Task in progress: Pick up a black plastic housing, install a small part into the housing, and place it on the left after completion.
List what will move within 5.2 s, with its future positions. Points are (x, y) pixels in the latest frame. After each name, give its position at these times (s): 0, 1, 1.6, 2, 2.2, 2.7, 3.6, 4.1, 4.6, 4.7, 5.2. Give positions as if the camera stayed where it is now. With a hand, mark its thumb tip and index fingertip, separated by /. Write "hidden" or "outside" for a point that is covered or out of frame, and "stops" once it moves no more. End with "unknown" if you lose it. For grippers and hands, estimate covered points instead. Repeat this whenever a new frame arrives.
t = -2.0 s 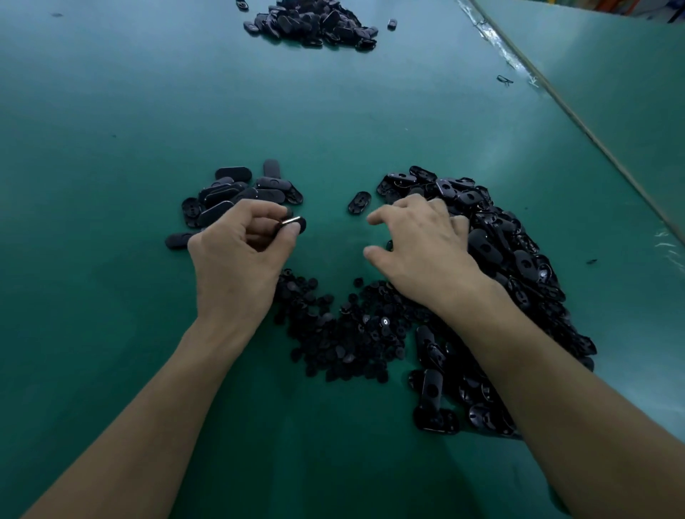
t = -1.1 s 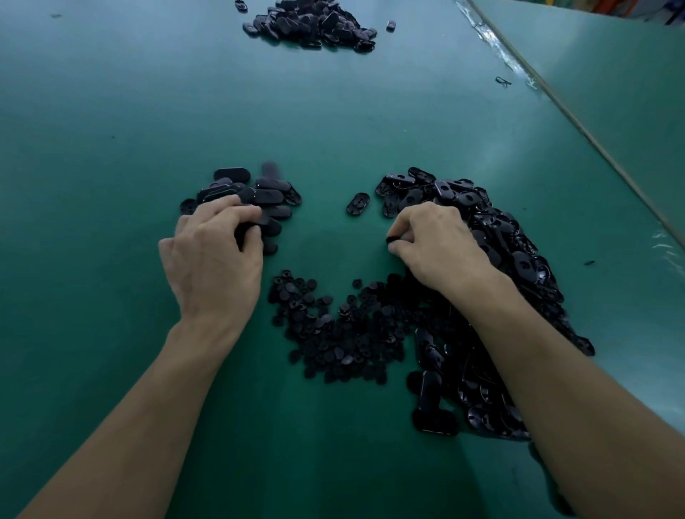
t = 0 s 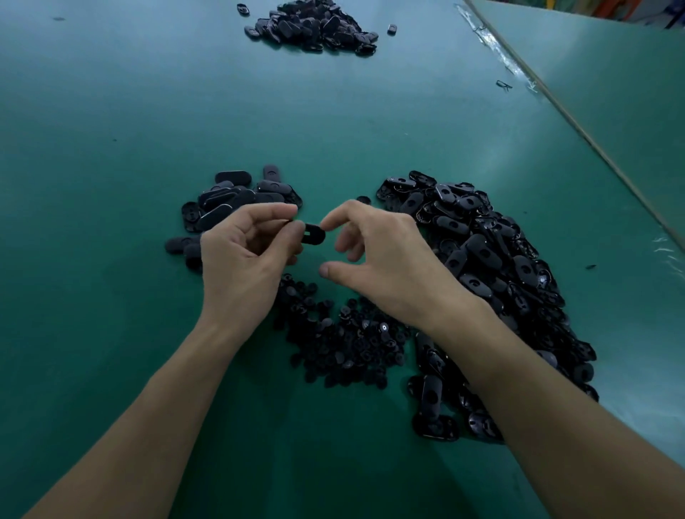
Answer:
black oval plastic housing: (308, 233) (309, 228) (309, 229) (309, 229) (309, 229) (309, 231) (311, 232) (310, 231) (310, 231) (310, 231) (321, 240)
small black round part: hidden hidden hidden hidden hidden hidden hidden hidden hidden (346, 293) (333, 261)
left hand: (299, 222)/(296, 209) (300, 224)/(303, 212) (301, 225)/(302, 213) (302, 225)/(304, 214) (301, 225)/(303, 215) (302, 227)/(304, 215) (303, 226)/(304, 215) (303, 227)/(305, 216) (303, 226)/(304, 215) (303, 228)/(304, 215) (318, 238)/(316, 224)
right hand: (317, 267)/(321, 227) (331, 309)/(338, 298) (350, 297)/(345, 286) (354, 291)/(352, 288) (351, 291)/(348, 279) (362, 302)/(360, 280) (336, 335)/(352, 303) (350, 321)/(348, 305) (351, 306)/(354, 301) (349, 292)/(353, 291) (339, 261)/(325, 254)

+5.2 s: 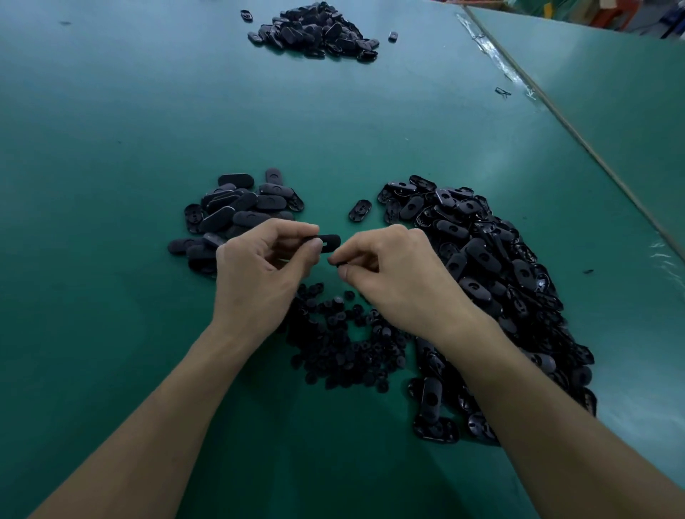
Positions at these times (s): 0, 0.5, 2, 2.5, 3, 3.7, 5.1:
black oval plastic housing: (323, 243) (329, 250) (322, 253) (323, 247) (334, 260) (333, 260) hidden
left hand: (320, 241)/(318, 227) (327, 248)/(328, 231) (326, 256)/(327, 242) (325, 254)/(327, 235) (336, 266)/(336, 245) (334, 269)/(335, 254) (310, 228)/(308, 227)
right hand: (341, 263)/(326, 256) (340, 248)/(338, 246) (338, 258)/(333, 267) (333, 257)/(326, 233) (342, 269)/(338, 261) (341, 266)/(339, 263) (369, 212)/(348, 201)

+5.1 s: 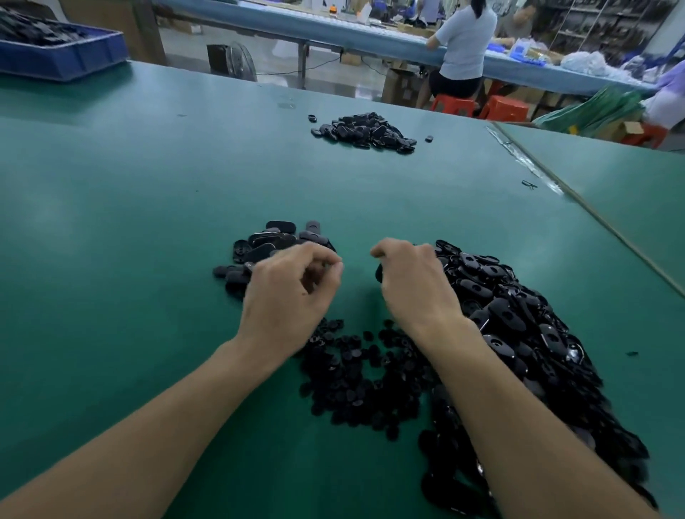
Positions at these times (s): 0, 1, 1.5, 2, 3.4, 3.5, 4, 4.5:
black oval plastic housing: (380, 273) (348, 274) (346, 289) (358, 281) (367, 289) (368, 287) (361, 288) (363, 290)
left hand: (338, 263)/(337, 263) (340, 271)/(342, 269) (342, 272)/(339, 276) (350, 280)/(350, 272) (366, 298)/(379, 259) (365, 295)/(381, 271) (360, 289)/(370, 270) (362, 299)/(374, 279)
right hand: (395, 261)/(376, 252) (356, 325)/(360, 319) (372, 318)/(371, 325) (392, 293)/(389, 304) (377, 292)/(373, 289) (376, 293)/(373, 289) (371, 299)/(368, 295) (374, 298)/(369, 294)

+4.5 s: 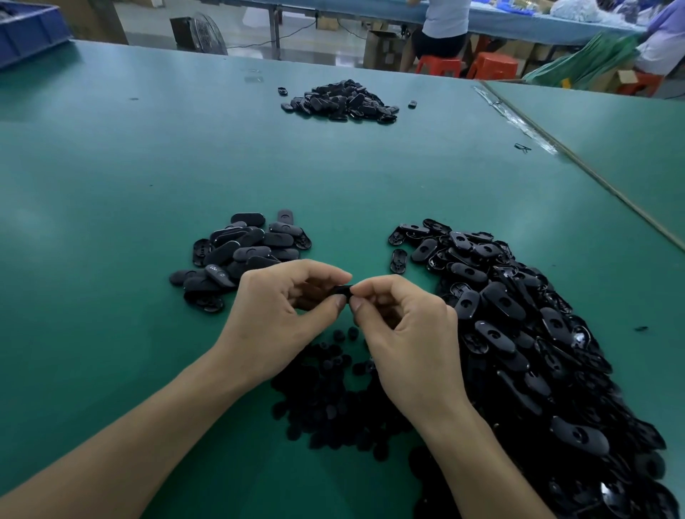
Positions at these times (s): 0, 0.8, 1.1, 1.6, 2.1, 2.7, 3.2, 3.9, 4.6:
black oval plastic housing: (339, 291) (350, 297) (340, 295) (342, 294) (343, 296) (341, 295) (338, 296) (255, 241) (257, 242)
left hand: (341, 300)/(350, 278) (344, 305)/(357, 288) (343, 301)/(350, 284) (345, 301)/(346, 282) (350, 301)/(349, 283) (346, 300)/(350, 275) (340, 296)/(342, 281) (255, 246)/(248, 217) (341, 257)/(344, 255)
right hand: (353, 298)/(346, 296) (356, 303)/(366, 312) (350, 301)/(351, 299) (358, 301)/(347, 286) (355, 303)/(349, 295) (357, 301)/(347, 291) (360, 294)/(345, 278) (431, 289)/(433, 266) (405, 251)/(402, 234)

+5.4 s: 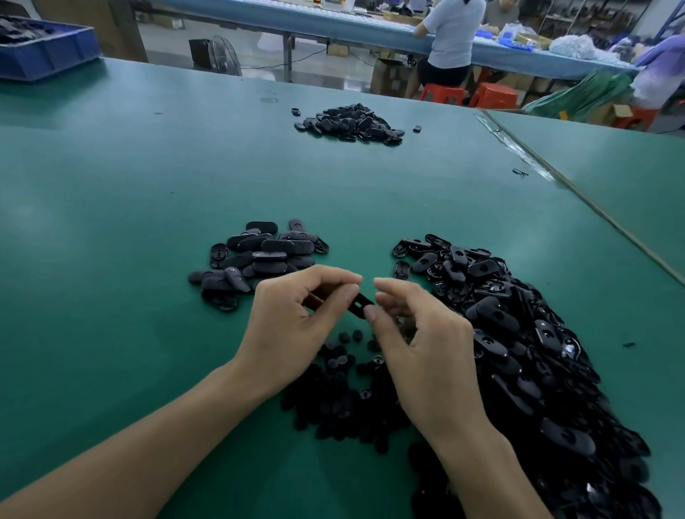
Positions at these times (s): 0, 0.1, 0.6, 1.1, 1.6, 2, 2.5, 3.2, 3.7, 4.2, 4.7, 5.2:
black oval plastic housing: (359, 304) (360, 305) (367, 303) (354, 284) (355, 287) (354, 287) (355, 288) (354, 287) (355, 290) (355, 292) stops
left hand: (353, 287)/(364, 277) (354, 287)/(364, 274) (362, 299)/(367, 284) (344, 281)/(351, 257) (344, 283)/(355, 268) (342, 282)/(353, 269) (343, 283)/(353, 272) (342, 283)/(352, 270) (343, 284)/(352, 274) (344, 288)/(353, 276) (344, 290)/(353, 280) (345, 291)/(356, 281)
right hand: (364, 309)/(369, 280) (364, 311)/(366, 297) (386, 300)/(377, 292) (363, 330)/(355, 321) (368, 319)/(367, 313) (327, 345)/(330, 328) (344, 330)/(341, 323) (361, 325)/(345, 310) (370, 327)/(357, 303) (365, 321)/(352, 321) (361, 323)/(351, 321) (367, 320)/(359, 316)

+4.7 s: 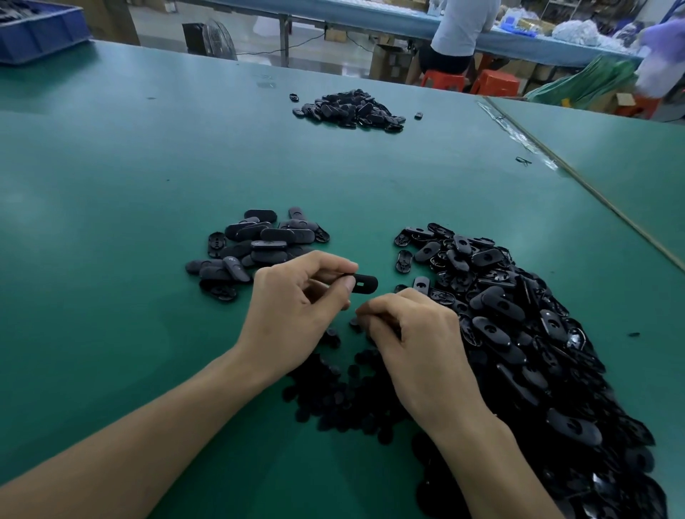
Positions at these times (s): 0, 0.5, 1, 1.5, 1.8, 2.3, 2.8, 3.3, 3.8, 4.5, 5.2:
black oval plastic housing: (360, 284) (360, 284) (364, 294) (365, 297) (366, 300) (365, 302) (364, 302) (366, 296) stops
left hand: (347, 279)/(357, 269) (348, 280)/(359, 271) (358, 293)/(368, 282) (358, 297)/(369, 285) (363, 301)/(373, 290) (367, 305)/(370, 296) (367, 307)/(374, 287) (367, 301)/(376, 284) (366, 301)/(378, 282) (367, 306)/(380, 283) (365, 300)/(378, 281)
right hand: (364, 313)/(354, 311) (371, 310)/(362, 306) (375, 308)/(363, 301) (375, 303)/(365, 296) (372, 306)/(386, 311) (371, 303)/(392, 319) (376, 307)/(365, 282) (377, 306)/(367, 285) (377, 303)/(369, 289) (377, 307)/(370, 293) (378, 301)/(367, 290)

